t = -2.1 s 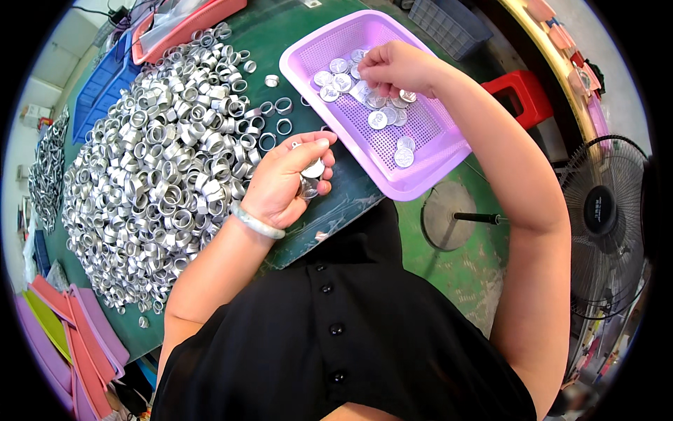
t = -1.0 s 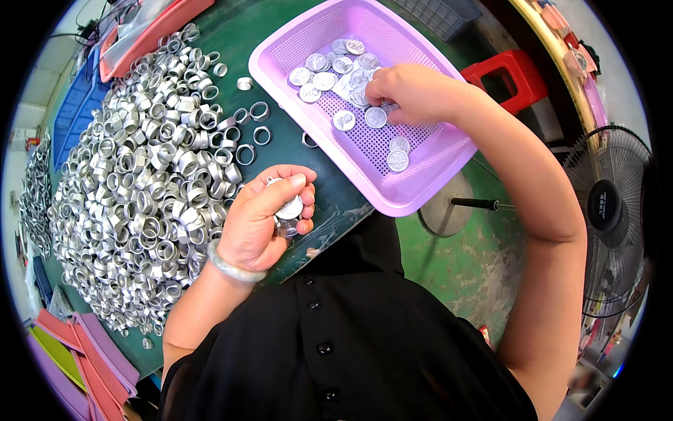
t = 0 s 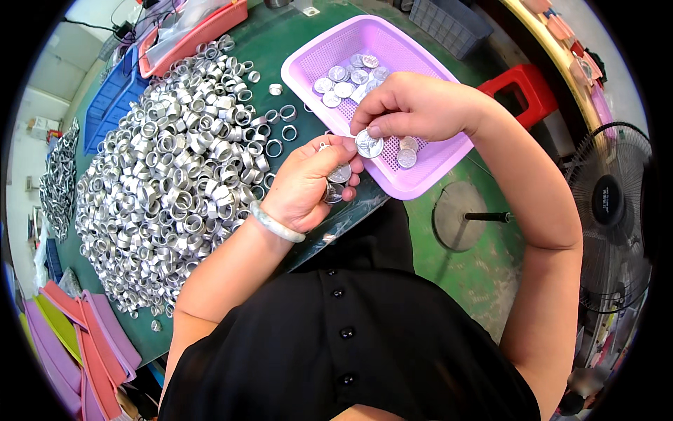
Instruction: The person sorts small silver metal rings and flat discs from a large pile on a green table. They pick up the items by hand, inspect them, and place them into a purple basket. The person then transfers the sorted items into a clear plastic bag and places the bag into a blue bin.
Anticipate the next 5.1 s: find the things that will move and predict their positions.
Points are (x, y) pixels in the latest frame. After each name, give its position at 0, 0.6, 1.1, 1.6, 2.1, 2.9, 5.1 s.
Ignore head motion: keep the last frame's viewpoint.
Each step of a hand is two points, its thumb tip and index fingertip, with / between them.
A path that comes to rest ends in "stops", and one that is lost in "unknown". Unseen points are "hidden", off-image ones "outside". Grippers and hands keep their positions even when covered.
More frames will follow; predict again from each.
handful of silver discs: (335, 180) (337, 185) (341, 186) (342, 184) (341, 177) (321, 167) (343, 168)
silver disc: (369, 143) (367, 147) (368, 142) (373, 137) (356, 145) hidden hidden
left hand: (348, 143)/(352, 147) (349, 150)/(349, 146) (352, 151)/(350, 147) (350, 150)/(354, 144) (345, 133)/(351, 137) (324, 135)/(332, 128) (349, 126)/(362, 128)
right hand: (378, 132)/(360, 130) (391, 127)/(369, 126) (389, 149)/(366, 125) (391, 137)/(374, 111) (379, 124)/(362, 110) (409, 127)/(405, 120) (360, 125)/(359, 123)

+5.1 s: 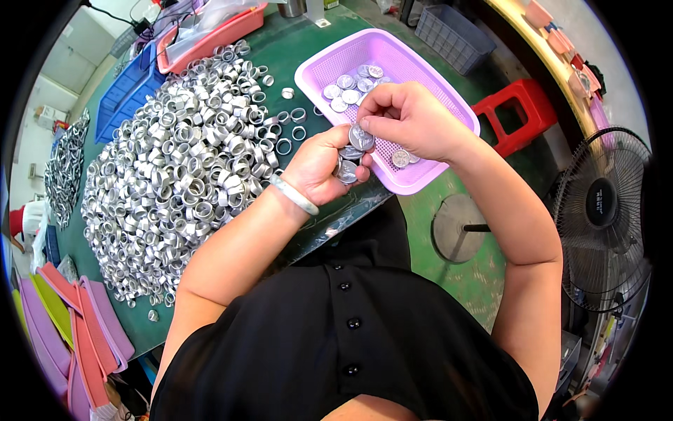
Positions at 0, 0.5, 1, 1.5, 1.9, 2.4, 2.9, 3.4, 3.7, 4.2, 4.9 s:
purple plastic basket: (384, 105) (384, 105) (384, 105) (384, 105) (384, 105) (384, 109) (359, 68) (344, 58) (335, 57) stops
clear plastic bag: hidden hidden hidden hidden hidden hidden hidden hidden hidden (209, 12) (190, 20)
handful of silver discs: (348, 164) (345, 156) (346, 150) (312, 180) (306, 191) (290, 181) (275, 199) (216, 212) (179, 228) (132, 264) (124, 255)
silver disc: (361, 137) (357, 128) (361, 123) hidden hidden hidden hidden hidden hidden hidden hidden
loose batch of silver discs: (354, 87) (354, 87) (354, 87) (354, 87) (354, 87) (366, 96) (344, 72) (329, 63) (313, 64) stops
left hand: (355, 127)/(366, 129) (357, 120)/(370, 122) (353, 114)/(364, 117) (319, 146)/(328, 148) (311, 159)/(322, 160) (279, 146)/(299, 150) (261, 168)/(282, 165) (202, 187)/(215, 181) (165, 203)/(169, 198) (127, 249)/(123, 241) (121, 243)/(120, 236)
right hand: (365, 125)/(364, 124) (367, 125)/(369, 121) (370, 127)/(372, 121) (400, 120)/(397, 114) (414, 144)/(412, 136) (453, 112)/(457, 97) (423, 72)/(420, 70) (411, 55)/(416, 40) (333, 48)/(333, 38) (200, 64)/(186, 64) (177, 21)/(178, 19)

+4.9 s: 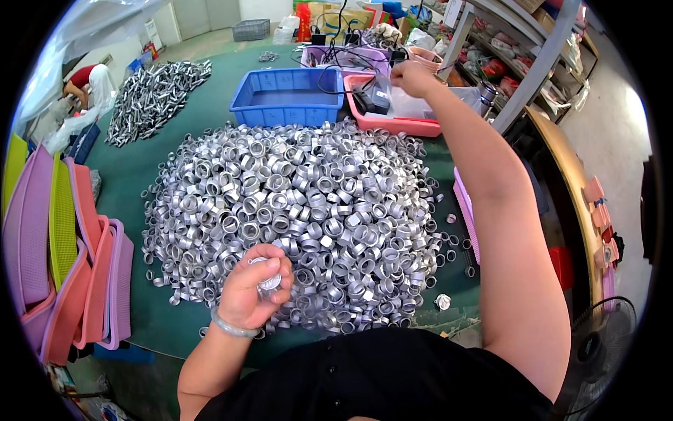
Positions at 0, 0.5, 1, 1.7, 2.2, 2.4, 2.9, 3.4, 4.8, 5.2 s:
clear plastic bag: (412, 97) (391, 105) (420, 217) (489, 280) (476, 277) (477, 272) (478, 261) (463, 266) (487, 268) (530, 224)
handful of silver discs: (267, 276) (333, 235) (397, 263) (443, 278) (434, 279) (432, 279) (441, 289) (429, 291) (473, 275) (511, 247)
left hand: (271, 261)/(275, 253) (344, 207)/(352, 189) (413, 242)/(412, 233) (466, 263)/(465, 253) (439, 251)/(456, 259) (429, 254)/(450, 258) (447, 262)/(464, 265) (441, 268)/(451, 269) (504, 198)/(502, 215) (528, 202)/(519, 195)
right hand: (394, 83)/(393, 80) (468, 87)/(466, 88) (454, 290)/(448, 270) (502, 268)/(508, 266) (486, 271)/(499, 276) (492, 266)/(500, 273) (472, 275)/(488, 278) (436, 281)/(447, 293) (517, 213)/(505, 230) (555, 186)/(550, 205)

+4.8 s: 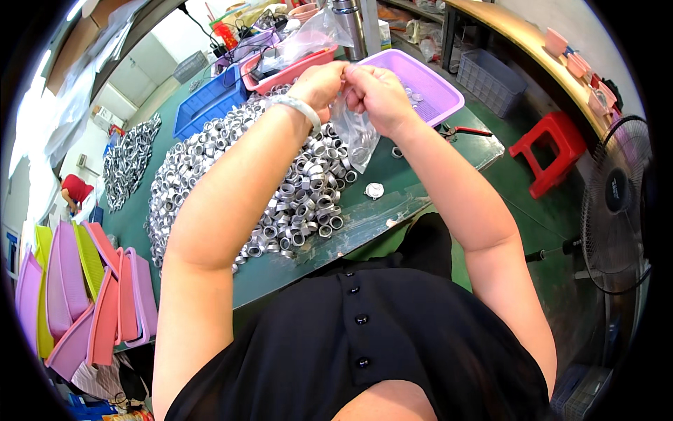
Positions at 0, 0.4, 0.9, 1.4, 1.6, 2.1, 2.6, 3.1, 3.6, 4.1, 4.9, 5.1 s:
purple plastic basket: (415, 89) (415, 89) (401, 93) (396, 75) (355, 48) (226, 61) (213, 66) (209, 63) (204, 72) (192, 89) (177, 85) (208, 59)
clear plastic bag: (354, 128) (377, 66) (312, 65) (131, 169) (116, 206) (107, 254) (107, 240) (105, 245) (108, 237) (111, 235) (109, 239) (100, 224)
handful of silver discs: (360, 145) (387, 99) (342, 94) (143, 183) (131, 217) (114, 256) (116, 243) (115, 252) hidden hidden hidden (107, 231)
loose batch of silver discs: (411, 97) (411, 97) (394, 96) (392, 80) (354, 55) (223, 73) (212, 82) (208, 82) (209, 87) (200, 102) (201, 117) (201, 117)
left hand: (348, 66)/(357, 80) (364, 51)/(357, 54) (294, 16)/(294, 17) (99, 124)/(105, 124) (82, 180)/(88, 180) (86, 249)/(90, 252) (92, 245)/(95, 250) (90, 244)/(94, 249) (94, 240)/(97, 246) (101, 239)/(104, 246) (95, 238)/(97, 242) (80, 210)/(84, 212)
right hand: (349, 66)/(349, 87) (388, 19)/(396, 38) (444, 99)/(451, 112) (449, 73)/(450, 61) (405, 18)/(403, 15) (237, 28)/(241, 25) (221, 34)/(223, 25) (220, 28)/(220, 22) (209, 40)/(208, 31) (187, 67)/(183, 53) (181, 68)/(160, 67) (225, 22)/(215, 7)

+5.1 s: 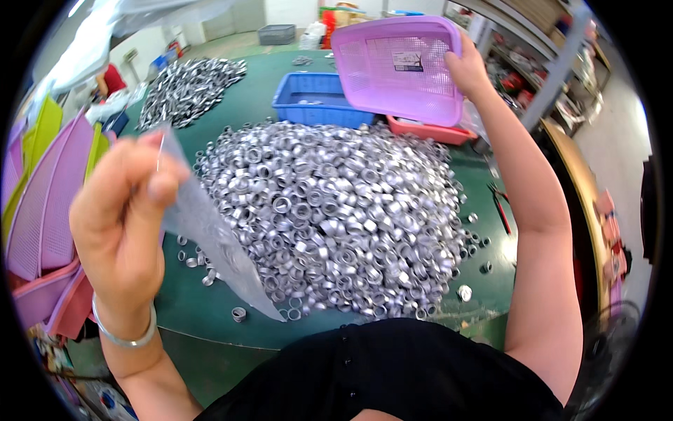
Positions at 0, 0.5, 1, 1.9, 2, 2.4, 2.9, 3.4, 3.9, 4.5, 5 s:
purple plastic basket: (397, 71) (511, 213) (524, 243) stops
clear plastic bag: (216, 234) (557, 191) (433, 99) (306, 72) (298, 76) (326, 100) (344, 96) (276, 83) (300, 76) stops
handful of silver discs: (233, 261) (542, 236) (407, 135) (302, 89) (297, 94) hidden hidden hidden hidden hidden hidden
left hand: (168, 169)/(172, 175) (620, 123)/(616, 135) (438, 38)/(432, 41) (287, 47)/(288, 48) (275, 56)/(277, 56) (294, 103)/(292, 100) (324, 109)/(339, 96) (246, 79)/(244, 79) (277, 78)/(277, 71) (271, 119)/(269, 120) (272, 113)/(271, 113)
right hand: (445, 55)/(443, 30) (563, 236)/(565, 219) (548, 262)/(544, 254) (560, 282)/(563, 275) (561, 280)/(564, 272) (556, 267)/(557, 259) (554, 268)/(554, 261) (556, 272)/(557, 264) (556, 267)/(556, 260) (557, 273)/(558, 265) (556, 277)/(557, 266)

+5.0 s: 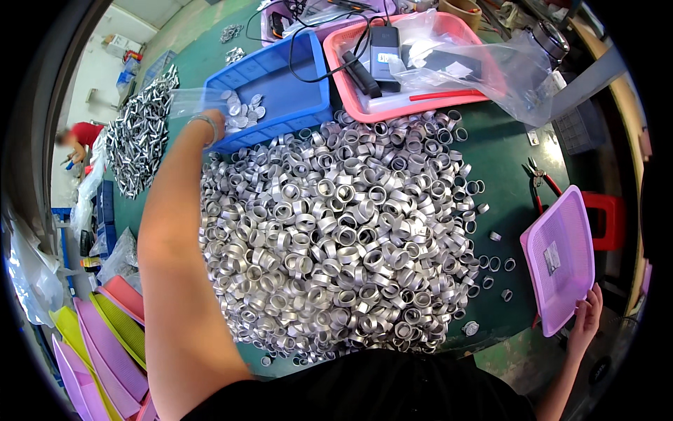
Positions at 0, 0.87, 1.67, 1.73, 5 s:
purple plastic basket: (558, 259) (558, 259) (558, 258) (557, 258) outside
left hand: (218, 132)/(219, 130) (371, 103)/(374, 101) (360, 98)/(371, 75) (353, 100)/(363, 74) (289, 379)/(281, 373)
right hand: (584, 305)/(589, 291) (577, 305)/(581, 293) (538, 319)/(550, 300) (527, 320)/(542, 300) unknown

